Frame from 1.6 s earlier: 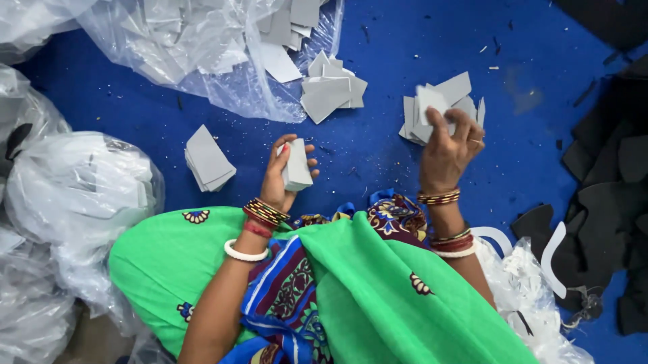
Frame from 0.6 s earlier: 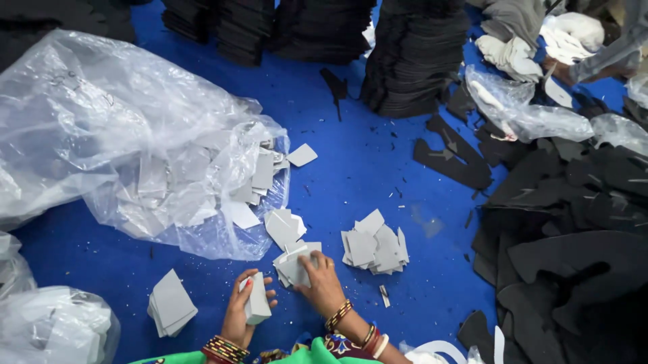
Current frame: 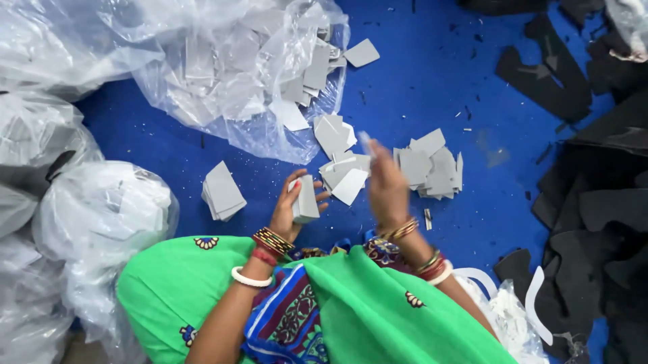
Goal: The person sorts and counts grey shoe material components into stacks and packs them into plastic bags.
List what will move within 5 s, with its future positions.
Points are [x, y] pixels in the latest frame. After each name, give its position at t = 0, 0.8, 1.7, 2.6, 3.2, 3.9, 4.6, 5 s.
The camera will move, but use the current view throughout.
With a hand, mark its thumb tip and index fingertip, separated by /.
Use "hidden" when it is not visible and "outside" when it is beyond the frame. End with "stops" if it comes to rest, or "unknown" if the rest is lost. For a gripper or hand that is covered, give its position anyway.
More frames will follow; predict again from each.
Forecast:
grey cut piece: [350, 186] [349, 195] [375, 185] hidden hidden hidden hidden hidden
grey cut piece: hidden [340, 178] [340, 178] [348, 183] [411, 165] [411, 165] [411, 165] hidden
grey cut piece: hidden hidden hidden [327, 181] [327, 182] [327, 228] [336, 211] [427, 147]
left hand: [297, 184]/[305, 171] [295, 184]/[303, 176] [296, 185]/[302, 176] [293, 184]/[300, 174] [284, 179]/[299, 172] [289, 182]/[297, 175] stops
right hand: [370, 168]/[365, 150] [363, 185]/[372, 175] [376, 192]/[380, 173] [356, 190]/[355, 184] [340, 198]/[332, 177] [330, 224]/[331, 202] [345, 221]/[347, 202] [357, 175]/[370, 153]

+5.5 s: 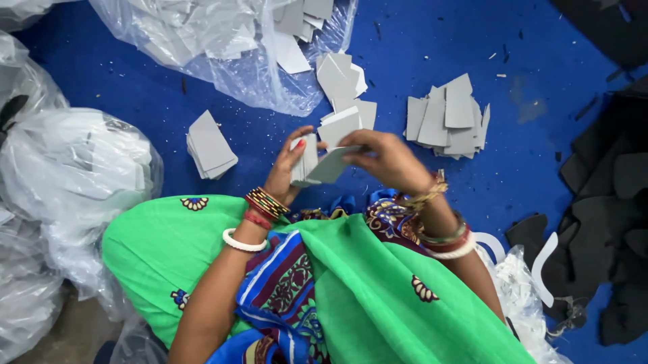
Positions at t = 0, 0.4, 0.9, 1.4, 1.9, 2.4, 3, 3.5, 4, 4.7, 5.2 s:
stack of grey cut pieces: [304, 160] [302, 162] [296, 160] [304, 157] [306, 159] [296, 163] [275, 189] [286, 204] [313, 242] [306, 194] [325, 196]
grey cut piece: [333, 164] [313, 147] hidden hidden hidden hidden hidden hidden hidden hidden hidden
grey cut piece: [340, 128] [339, 126] [400, 115] [430, 106] [430, 106] [414, 97] [321, 134] hidden hidden hidden hidden
left hand: [301, 143]/[309, 127] [294, 142]/[305, 121] [292, 140]/[304, 129] [294, 139]/[304, 129] [296, 141]/[305, 131] [296, 144]/[304, 130] [297, 146]/[301, 129] [292, 154]/[299, 148] [316, 193]/[302, 157] unknown
right hand: [351, 156]/[346, 144] [335, 155]/[326, 124] [417, 117]/[413, 109] [475, 131]/[471, 125] [442, 114]/[436, 89] [422, 113]/[417, 82] [353, 134]/[349, 145] [319, 172]/[314, 182] [325, 183]/[306, 186] [301, 165]/[288, 164] [312, 175]/[299, 172]

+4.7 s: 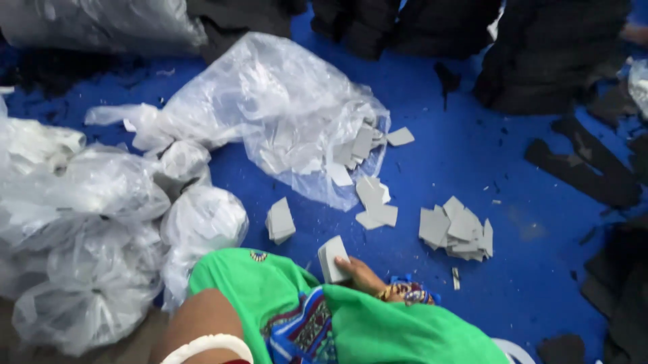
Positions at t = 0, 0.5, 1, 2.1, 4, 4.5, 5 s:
stack of grey cut pieces: [334, 260] [347, 261] [342, 256] [310, 257] [321, 235] stops
knotted plastic bag of grey pieces with black tie: [152, 126] [152, 126] [152, 126] [152, 126] [144, 135] [266, 172] [458, 229]
right hand: [338, 259]/[330, 264] [345, 267]/[336, 269] [350, 256]/[341, 259] [320, 263]/[332, 259] unknown

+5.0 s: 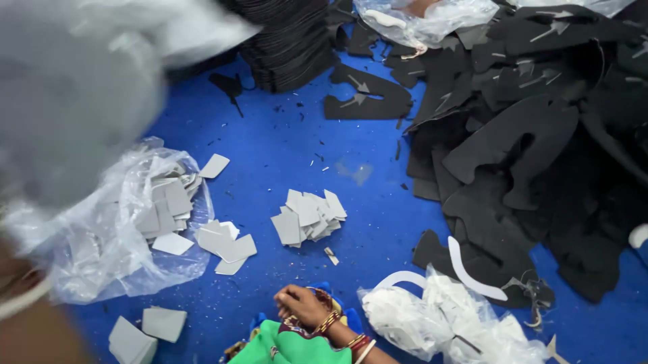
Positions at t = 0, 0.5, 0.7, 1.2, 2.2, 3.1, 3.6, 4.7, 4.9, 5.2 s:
knotted plastic bag of grey pieces with black tie: [177, 267] [402, 176] [381, 181] [298, 208] [150, 296] [284, 272] [221, 270] [236, 267] [241, 270] [243, 269]
right hand: [281, 296]/[277, 302] [393, 236]/[351, 224] [418, 211]/[386, 187] [367, 192]/[344, 171] [265, 286]/[257, 277] [324, 214]/[306, 220] [282, 270]/[272, 236] [284, 260]/[291, 260] [308, 255]/[301, 256] [293, 262]/[298, 246]

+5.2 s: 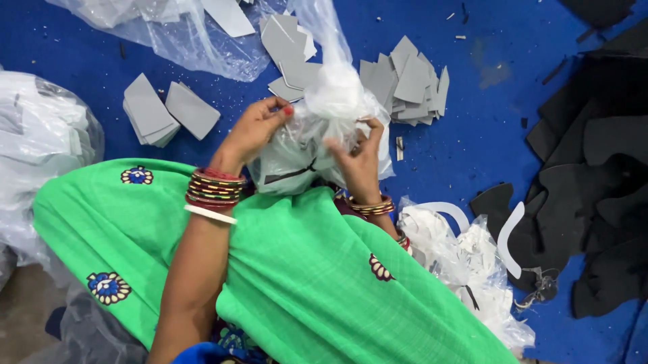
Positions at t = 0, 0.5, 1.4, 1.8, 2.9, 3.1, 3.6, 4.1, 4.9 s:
knotted plastic bag of grey pieces with black tie: [322, 136] [322, 136] [317, 132] [320, 135] [319, 135] [319, 137] [323, 136] [130, 1] outside
left hand: [294, 117]/[296, 120] [312, 124]/[305, 121] [297, 106]/[311, 118] [310, 118]/[312, 133] [313, 118]/[317, 134] [310, 121]/[318, 134] [311, 121]/[324, 130] outside outside
right hand: [342, 136]/[356, 120] [326, 140]/[346, 134] [335, 151]/[335, 151] [330, 146]/[330, 146] [349, 135]/[338, 132] [350, 136]/[339, 135] [344, 152]/[348, 160] [401, 143]/[394, 152] [369, 143]/[363, 145]

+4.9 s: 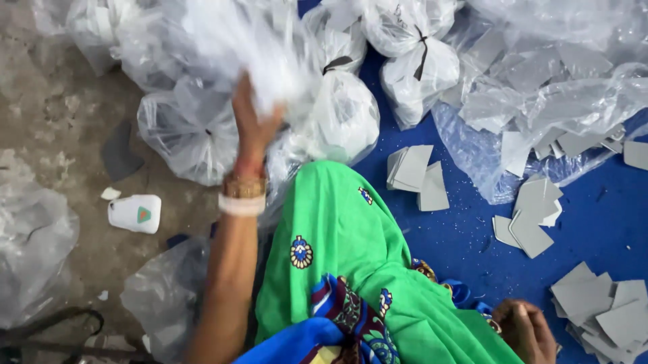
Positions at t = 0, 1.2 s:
tied clear plastic bag of pale pieces: [243, 45] [311, 99]
left hand: [282, 91]/[265, 65] [278, 98]/[253, 89]
right hand: [520, 307]/[512, 303] [384, 67]/[382, 63]

